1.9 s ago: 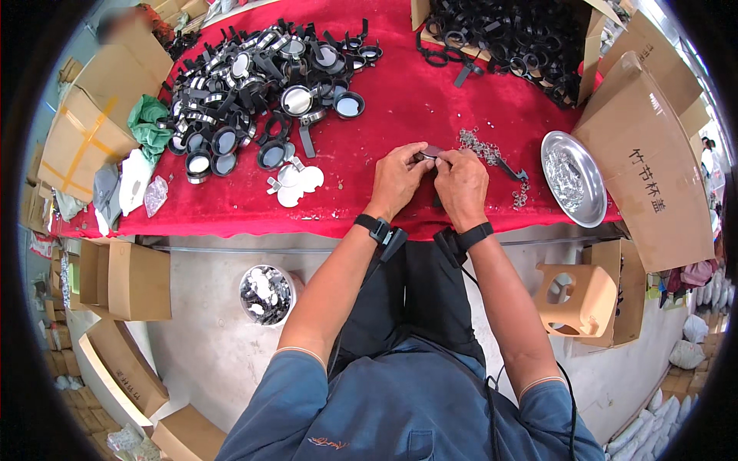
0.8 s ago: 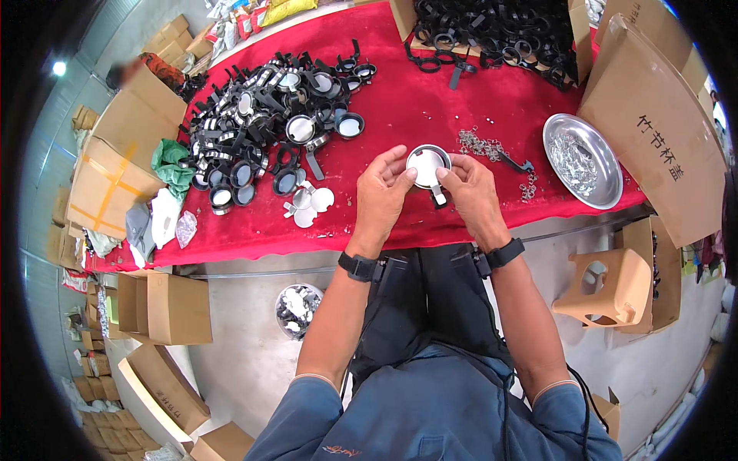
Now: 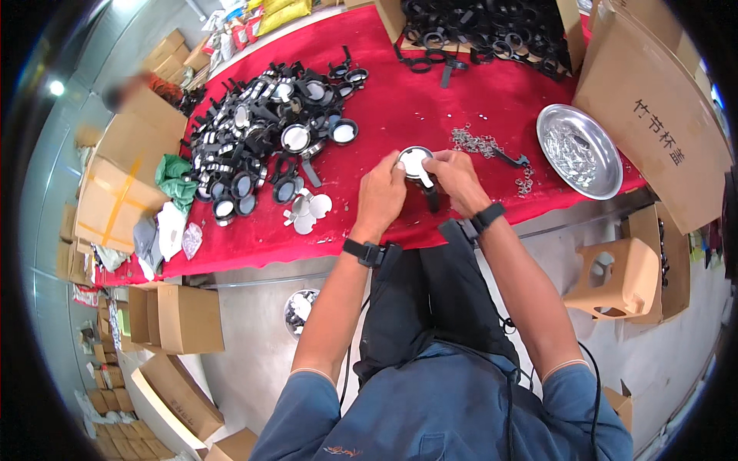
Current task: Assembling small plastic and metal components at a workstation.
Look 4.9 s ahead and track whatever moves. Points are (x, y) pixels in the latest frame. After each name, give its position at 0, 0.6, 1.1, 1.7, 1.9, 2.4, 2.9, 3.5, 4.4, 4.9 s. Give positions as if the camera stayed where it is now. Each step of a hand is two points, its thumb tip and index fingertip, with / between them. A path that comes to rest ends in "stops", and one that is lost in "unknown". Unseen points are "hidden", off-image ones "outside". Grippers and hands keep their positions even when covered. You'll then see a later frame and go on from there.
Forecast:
left hand: (401, 166)/(397, 151) (421, 190)/(414, 160) (427, 192)/(418, 159) (424, 189)/(415, 157) (425, 190)/(416, 157) (425, 189)/(415, 158) (425, 189)/(416, 158) (422, 190)/(413, 160) (422, 190)/(413, 158) (430, 182)/(427, 151)
right hand: (423, 162)/(423, 163) (488, 173)/(488, 173) (506, 168)/(508, 164) (489, 140)/(488, 135) (490, 146)/(490, 140) (488, 151)/(484, 142) (498, 159)/(490, 147) (538, 180)/(543, 172) (535, 184)/(533, 178) (496, 171)/(490, 165)

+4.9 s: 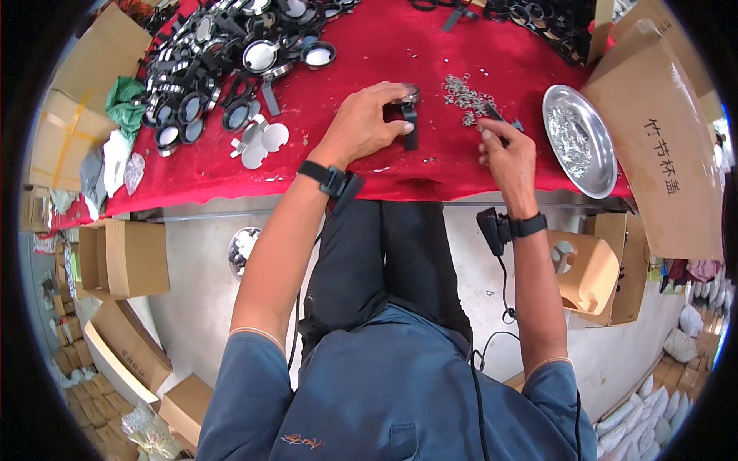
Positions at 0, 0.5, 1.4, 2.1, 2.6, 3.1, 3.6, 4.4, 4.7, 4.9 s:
left hand: (407, 127)/(411, 91) (403, 113)/(408, 91) (405, 100)/(408, 87) (400, 99)/(404, 89) (400, 98)/(407, 89) (396, 100)/(404, 90) stops
right hand: (485, 131)/(479, 123) (426, 107)/(416, 100) (425, 102)/(422, 89) (439, 131)/(438, 119) (553, 140)/(553, 136) (549, 136)/(550, 136) (564, 127)/(562, 120) (425, 101)/(419, 103) (414, 98)/(409, 101) (410, 101)/(406, 107)

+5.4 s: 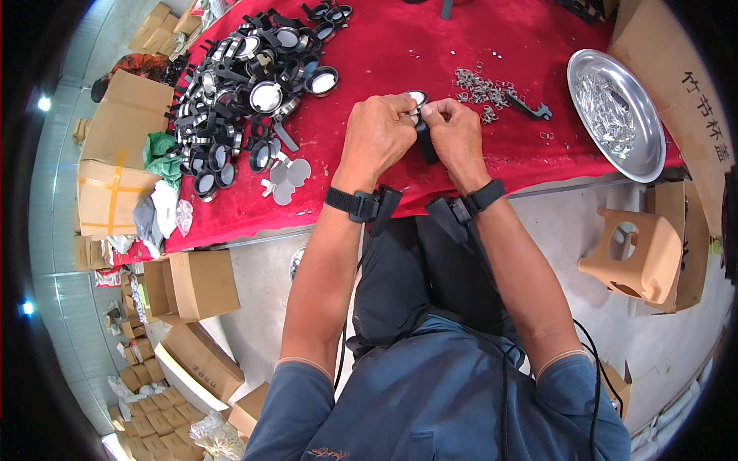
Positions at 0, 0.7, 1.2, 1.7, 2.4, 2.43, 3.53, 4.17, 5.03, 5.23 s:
black handled ring with steel lid: (419, 111) (417, 111) (418, 109) (421, 111) (430, 113) (429, 114) (351, 87) (212, 82) (200, 97) hidden
black handled ring with steel band: hidden hidden hidden hidden hidden hidden hidden hidden outside (403, 64)
black plastic handle piece: (528, 108) (528, 108) (528, 108) (514, 99) (436, 96) (435, 97) (533, 116) (544, 114) stops
left hand: (406, 115)/(411, 98) (405, 118)/(410, 99) (405, 115)/(413, 99) (429, 138)/(415, 100) (438, 130)/(424, 97) (436, 130)/(423, 97) (374, 113)/(352, 76) (219, 84)/(204, 74) (201, 113)/(184, 107) (230, 137)/(211, 120)
right hand: (424, 108)/(425, 110) (431, 117)/(426, 112) (437, 129)/(427, 109) (529, 104)/(522, 97) (440, 101)/(447, 94) (437, 104)/(446, 96) (538, 123)/(539, 101) outside (488, 20)/(480, 4) (439, 82)/(434, 67)

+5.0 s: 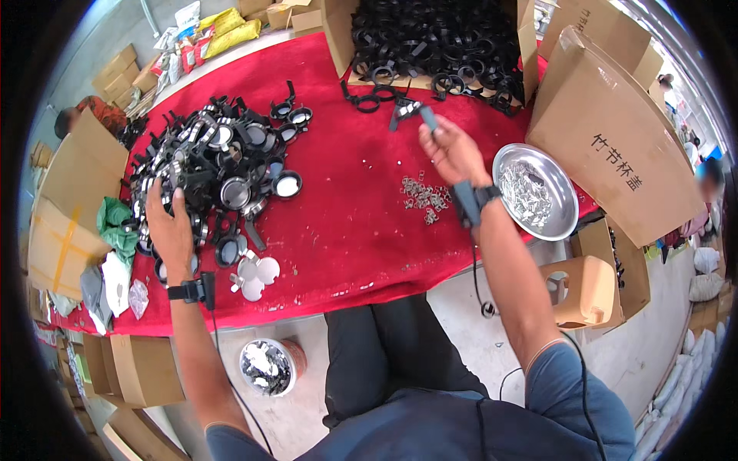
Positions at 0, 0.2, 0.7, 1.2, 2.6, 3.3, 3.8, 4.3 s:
black handled ring with steel band: (413, 111) (363, 174) (366, 212) (370, 215) (379, 213) (372, 217) (377, 218) (359, 225)
round steel lid disc with tab: hidden hidden (254, 271) (265, 259) (374, 202) (371, 210) (374, 212) (356, 217)
left hand: (176, 193)/(158, 181) (209, 226)/(191, 205) (256, 274)/(245, 268) (271, 261)/(253, 258) (374, 220)/(358, 196) (371, 224)/(362, 205) (364, 225)/(362, 212) (345, 231)/(345, 217)
right hand: (433, 131)/(427, 116) (394, 190)/(388, 176) (392, 232)/(395, 219) (394, 245)/(397, 230) (394, 203)/(395, 194) (387, 216)/(386, 210) (380, 204)/(389, 211) (362, 212)/(365, 220)

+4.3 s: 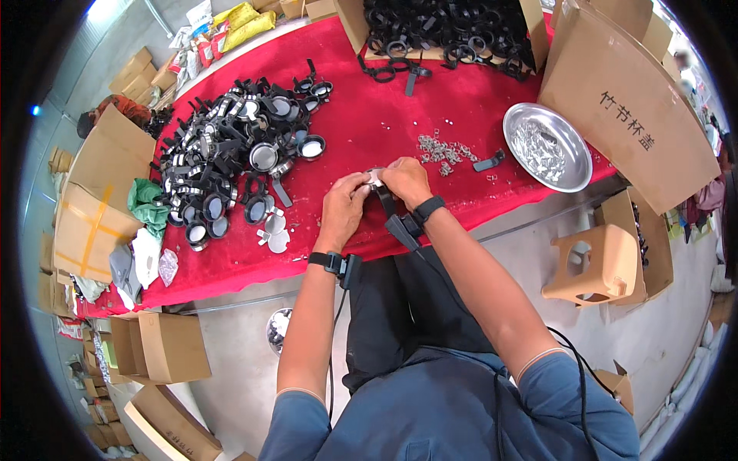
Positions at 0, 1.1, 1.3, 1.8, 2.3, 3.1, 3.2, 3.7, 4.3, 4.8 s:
left hand: (365, 188)/(365, 176) (384, 202)/(372, 177) (387, 200)/(376, 175) (380, 196)/(376, 175) (378, 188)/(378, 179) (377, 187)/(381, 176) (375, 187)/(376, 177) (379, 186)/(380, 180) (371, 187)/(376, 179) (372, 186)/(376, 179)
right hand: (381, 173)/(384, 180) (495, 177)/(488, 175) (486, 172)/(481, 169) (394, 182)/(390, 178) (390, 184)/(387, 178) (401, 196)/(395, 183) (402, 200)/(395, 187) (402, 211)/(396, 191) (536, 163)/(534, 159) (539, 156)/(538, 158)

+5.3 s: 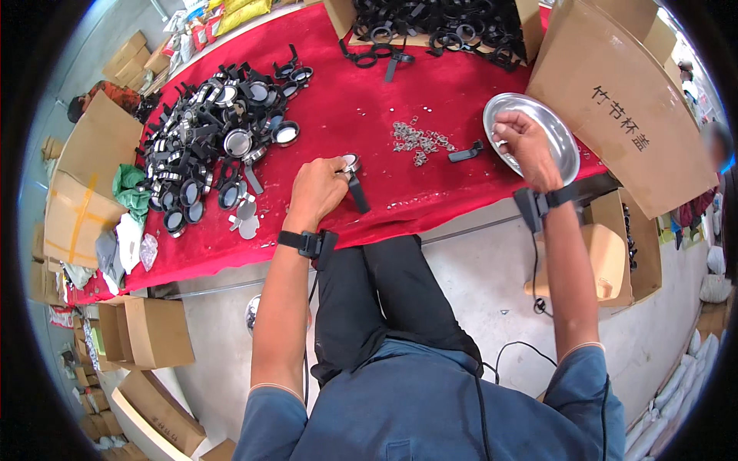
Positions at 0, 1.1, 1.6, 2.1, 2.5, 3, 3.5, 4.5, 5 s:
left hand: (341, 175)/(348, 164) (343, 176)/(346, 161) (341, 177)/(345, 164) (340, 175)/(346, 164) (342, 176)/(344, 162) (343, 179)/(346, 165) (343, 177)/(346, 164) (356, 180)/(345, 164) (369, 194)/(345, 158)
right hand: (497, 125)/(494, 121) (363, 166)/(361, 163) (359, 164)/(358, 161) (359, 167)/(358, 163) (358, 168)/(357, 164) (358, 173)/(357, 169) (362, 174)/(361, 169) (379, 173)/(376, 154) (470, 159)/(468, 154)

